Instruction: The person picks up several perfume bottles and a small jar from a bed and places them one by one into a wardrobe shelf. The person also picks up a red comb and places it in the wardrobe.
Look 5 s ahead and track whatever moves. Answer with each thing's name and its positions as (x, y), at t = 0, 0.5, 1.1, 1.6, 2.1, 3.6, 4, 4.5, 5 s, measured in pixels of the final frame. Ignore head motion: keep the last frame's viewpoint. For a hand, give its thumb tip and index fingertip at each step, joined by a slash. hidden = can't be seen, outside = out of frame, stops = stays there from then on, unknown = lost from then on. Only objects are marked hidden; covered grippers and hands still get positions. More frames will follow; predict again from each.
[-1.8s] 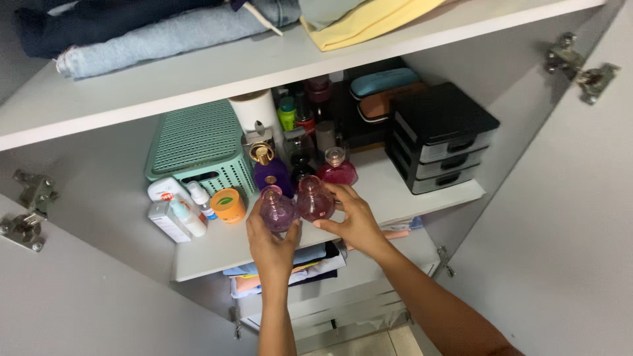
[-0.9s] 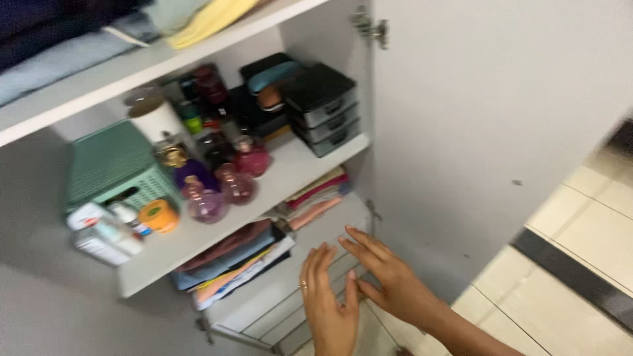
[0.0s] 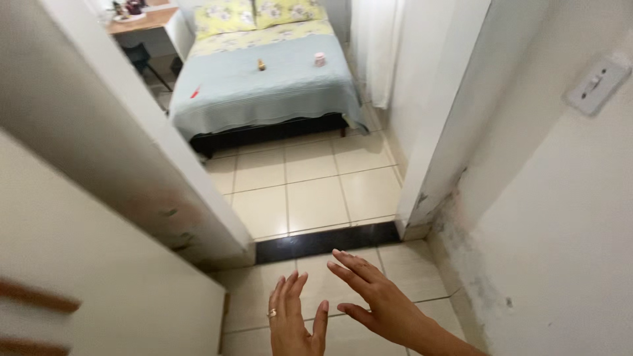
gold perfume bottle: (261, 65) (261, 65) (261, 65) (261, 65) (261, 65) (264, 65) (258, 65) (227, 50) (249, 61)
left hand: (324, 302)/(302, 274) (319, 192)/(304, 173) (305, 91)/(296, 80) (287, 48)/(279, 42) (260, 30)/(255, 26) (248, 44)/(245, 47) (240, 41)/(235, 43) (229, 45)/(221, 48) (257, 61)/(246, 68)
right hand: (336, 312)/(327, 263) (328, 177)/(329, 151) (305, 86)/(306, 68) (286, 43)/(285, 30) (260, 25)/(259, 16) (262, 68)/(263, 62) (256, 66)/(257, 63) (229, 49)/(222, 49) (254, 51)/(243, 60)

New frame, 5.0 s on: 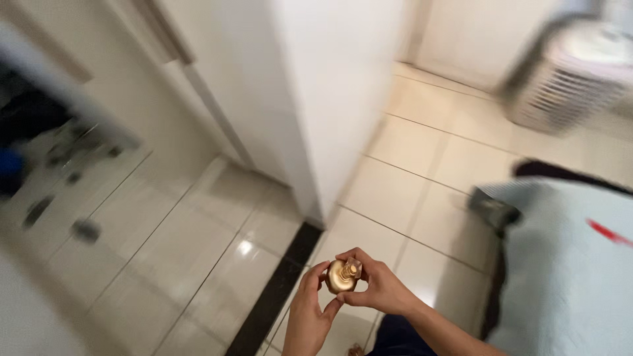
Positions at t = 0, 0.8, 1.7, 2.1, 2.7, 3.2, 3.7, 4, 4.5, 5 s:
gold perfume bottle: (342, 276) (103, 201) outside outside outside outside outside outside stops
left hand: (344, 299)/(328, 261) (124, 208)/(97, 202) outside outside outside outside outside outside outside outside
right hand: (340, 297)/(336, 260) (108, 210)/(97, 189) outside outside outside outside outside outside outside outside

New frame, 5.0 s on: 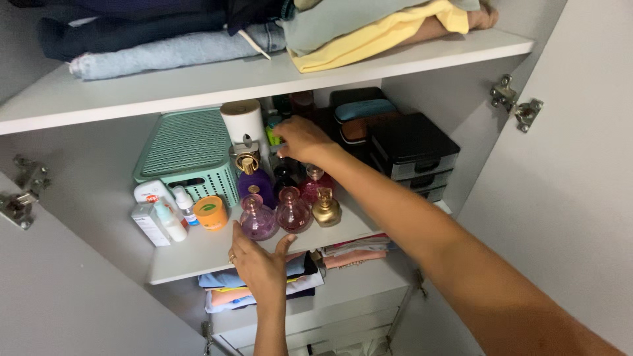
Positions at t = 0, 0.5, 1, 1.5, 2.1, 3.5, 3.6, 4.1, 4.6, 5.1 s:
left hand: (295, 236)/(234, 222) (292, 233)/(234, 221) (292, 236)/(234, 222) (300, 262)/(252, 241) outside outside outside outside outside outside
right hand: (280, 155)/(276, 137) (276, 167)/(275, 150) (272, 163)/(268, 147) (359, 266)/(361, 215) outside outside outside outside outside outside

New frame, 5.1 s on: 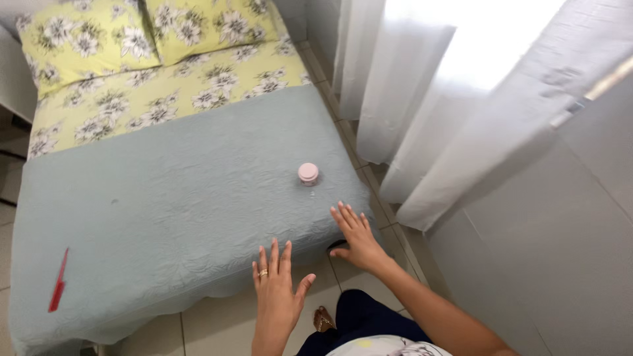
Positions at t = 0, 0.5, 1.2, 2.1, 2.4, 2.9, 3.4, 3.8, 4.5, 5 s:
pale pink cream jar: (309, 174) (309, 174) (298, 186) outside outside hidden hidden hidden hidden hidden
left hand: (314, 275)/(288, 243) (263, 250)/(233, 242) (273, 264)/(250, 282) outside outside unknown
right hand: (332, 256)/(333, 208) (313, 196)/(305, 164) (300, 193)/(283, 175) outside outside unknown

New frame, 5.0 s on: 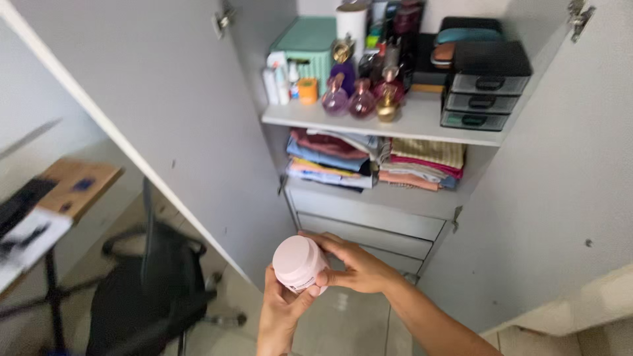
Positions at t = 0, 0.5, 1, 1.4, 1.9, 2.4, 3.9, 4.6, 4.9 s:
pale pink cream jar: (300, 264) (270, 154) (287, 99) (290, 91) (298, 73) stops
small orange jar: (308, 90) (308, 90) (301, 88) (303, 76) (315, 39) (292, 61) (267, 94) stops
left hand: (315, 288)/(293, 259) (289, 171)/(269, 157) (304, 118)/(277, 105) (308, 112)/(282, 96) (312, 97)/(289, 83) (306, 101)/(288, 91) (278, 109)/(269, 100) stops
right hand: (316, 283)/(303, 236) (296, 118)/(301, 98) (302, 98)/(304, 82) (306, 87)/(305, 66) (309, 47)/(321, 25) (287, 67)/(296, 50) (267, 75)/(263, 63) (278, 73)/(279, 66) (278, 73)/(281, 68)

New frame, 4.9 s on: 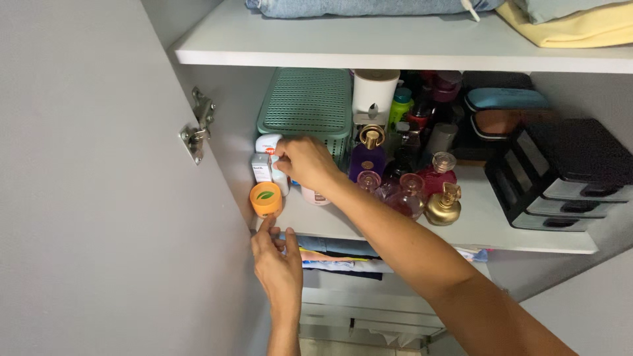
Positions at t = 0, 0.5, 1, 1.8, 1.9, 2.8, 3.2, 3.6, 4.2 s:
pale pink cream jar: (315, 195) (315, 195) (315, 195) (333, 195) (331, 188) (330, 195) hidden hidden hidden
left hand: (290, 232)/(270, 214) (294, 237)/(274, 221) (364, 275)/(357, 262) (323, 197)/(320, 172) (329, 189)/(322, 159) (323, 192)/(326, 163) outside/(537, 350) outside outside
right hand: (276, 166)/(278, 157) (351, 210)/(350, 196) outside outside outside outside outside unknown

